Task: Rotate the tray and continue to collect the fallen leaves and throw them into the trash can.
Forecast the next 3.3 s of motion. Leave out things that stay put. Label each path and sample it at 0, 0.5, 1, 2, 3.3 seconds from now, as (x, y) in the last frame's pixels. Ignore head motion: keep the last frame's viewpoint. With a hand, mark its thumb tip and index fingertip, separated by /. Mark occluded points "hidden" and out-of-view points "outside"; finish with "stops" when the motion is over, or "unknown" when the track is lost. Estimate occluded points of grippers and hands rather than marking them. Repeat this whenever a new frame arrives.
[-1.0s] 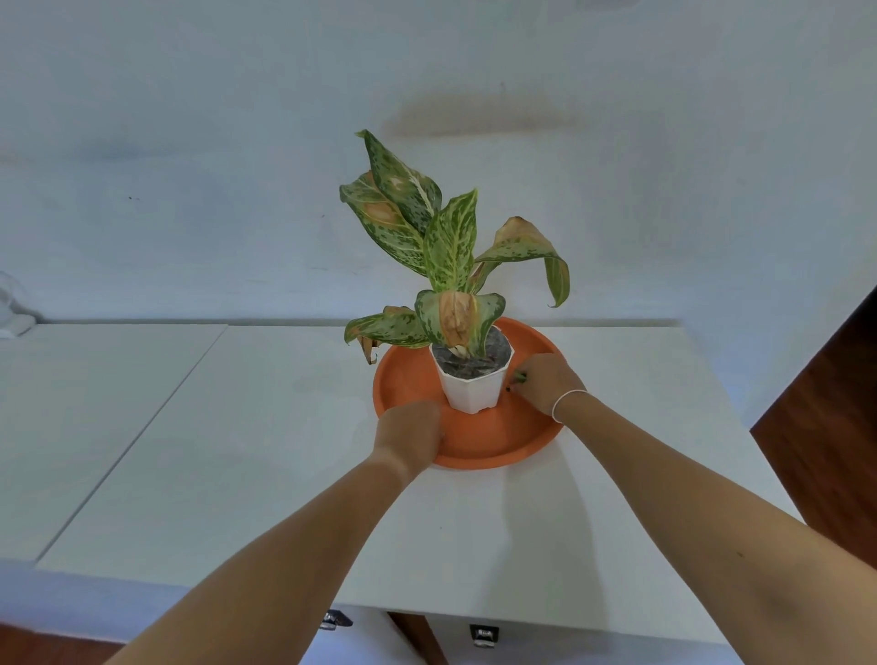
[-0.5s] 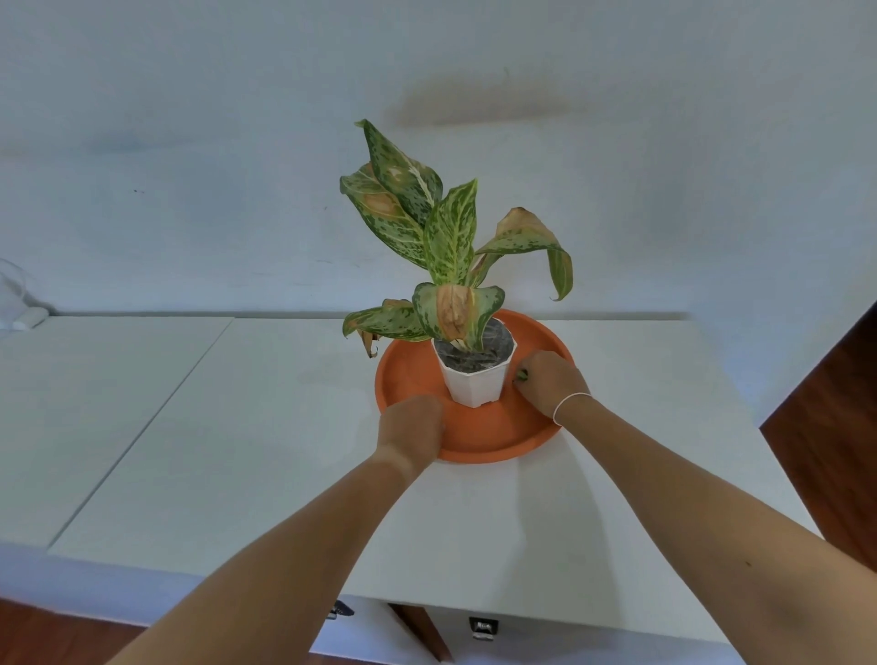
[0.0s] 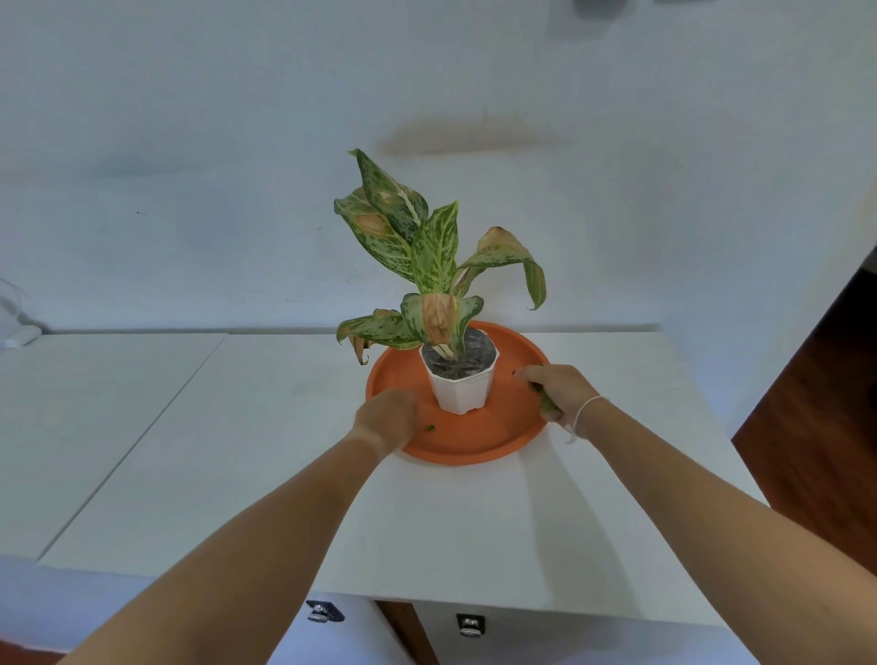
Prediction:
bunch of green leaf scraps: (545, 399) (540, 418) (545, 431) (711, 519) outside
bunch of green leaf scraps: (430, 428) hidden hidden (574, 452) outside
left hand: (415, 406)/(413, 413) (429, 416)/(431, 422) (415, 402)/(417, 413) (585, 451)/(577, 457) outside
right hand: (516, 377)/(538, 381) (508, 399)/(530, 406) (513, 408)/(537, 416) (684, 481)/(695, 491) outside

